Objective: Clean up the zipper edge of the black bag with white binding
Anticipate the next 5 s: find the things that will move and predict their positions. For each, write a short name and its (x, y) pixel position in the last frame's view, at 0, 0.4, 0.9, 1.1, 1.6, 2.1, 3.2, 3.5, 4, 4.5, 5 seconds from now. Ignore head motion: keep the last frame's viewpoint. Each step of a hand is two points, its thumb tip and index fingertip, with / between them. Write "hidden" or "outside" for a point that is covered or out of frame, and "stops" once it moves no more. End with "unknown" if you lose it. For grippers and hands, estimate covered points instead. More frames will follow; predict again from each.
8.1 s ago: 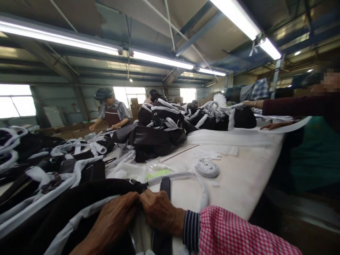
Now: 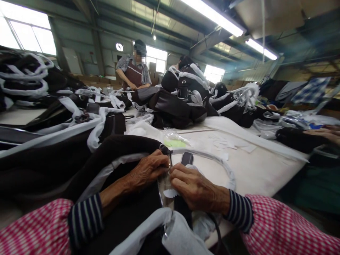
coiled strap in white wrapping: (190, 181) (186, 188) (187, 189) (187, 188) (190, 186) (191, 187) (194, 186) (197, 183) (193, 186) (196, 191) (193, 190)
left hand: (169, 167)/(166, 172) (170, 167)/(167, 173) (168, 168)/(165, 172) (169, 170)/(167, 173) (168, 167)/(165, 170) (169, 165)/(165, 169) (171, 167)/(165, 171) (171, 167)/(166, 171) (170, 165)/(165, 171) (170, 173)/(169, 174) (170, 175)/(169, 178)
right hand: (179, 184)/(179, 196) (176, 184)/(178, 195) (177, 182)/(179, 193) (178, 179)/(179, 188) (178, 171)/(180, 176) (182, 178)/(182, 181) (186, 185)/(190, 189) (191, 165)/(193, 167) (180, 176)/(182, 178) (186, 180)/(189, 183) (184, 179)/(186, 182)

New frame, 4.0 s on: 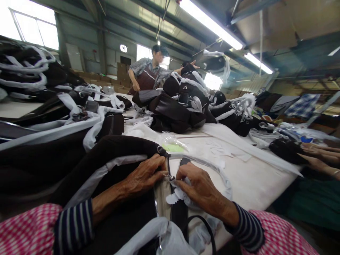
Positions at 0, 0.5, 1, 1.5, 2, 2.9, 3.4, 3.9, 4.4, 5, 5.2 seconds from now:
coiled strap in white wrapping: (190, 193) (192, 199) (189, 197) (194, 193) (194, 193) (193, 196) (187, 198) (184, 200) (183, 200) (185, 195) (184, 195)
left hand: (168, 171)/(162, 176) (167, 178)/(166, 180) (167, 181)/(165, 183) (169, 181)/(165, 184) (168, 180)/(165, 184) (165, 170)/(160, 174) (163, 167)/(157, 172) (159, 168)/(156, 171) (160, 168)/(157, 171) stops
right hand: (177, 182)/(179, 184) (183, 186)/(186, 190) (181, 185)/(183, 189) (188, 178)/(189, 181) (183, 178)/(185, 180) (173, 182)/(173, 186) (174, 178)/(174, 183) (169, 178)/(171, 182) (167, 177)/(169, 182) (166, 182)/(165, 179) (167, 181)/(167, 180)

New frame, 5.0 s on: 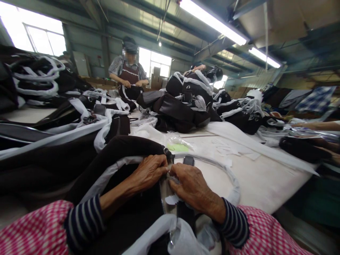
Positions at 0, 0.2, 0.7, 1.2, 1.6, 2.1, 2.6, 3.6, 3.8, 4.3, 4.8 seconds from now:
left hand: (166, 169)/(164, 171) (167, 169)/(164, 172) (167, 169)/(164, 172) (166, 169)/(164, 172) (166, 170)/(164, 172) (166, 170)/(166, 174) (163, 178)/(167, 173) (173, 173)/(173, 174) (173, 171)/(171, 175) (173, 166)/(170, 172) (172, 162)/(171, 168)
right hand: (173, 181)/(172, 178) (174, 180)/(173, 179) (174, 179)/(173, 180) (174, 179)/(172, 180) (174, 179)/(173, 181) (173, 178)/(172, 180) (172, 178)/(171, 180) (172, 168)/(174, 173) (177, 172)/(178, 177) (194, 157)/(196, 163) (174, 154)/(176, 161)

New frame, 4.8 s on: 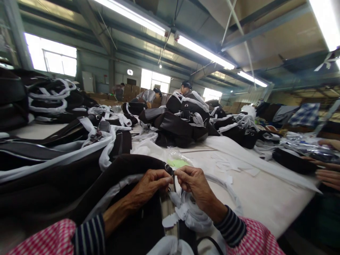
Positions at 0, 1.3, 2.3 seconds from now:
left hand: (173, 180)/(172, 186) (172, 190)/(168, 197) (174, 178)/(169, 189)
right hand: (175, 171)/(177, 178) (170, 183)/(176, 190) (198, 232)/(190, 201)

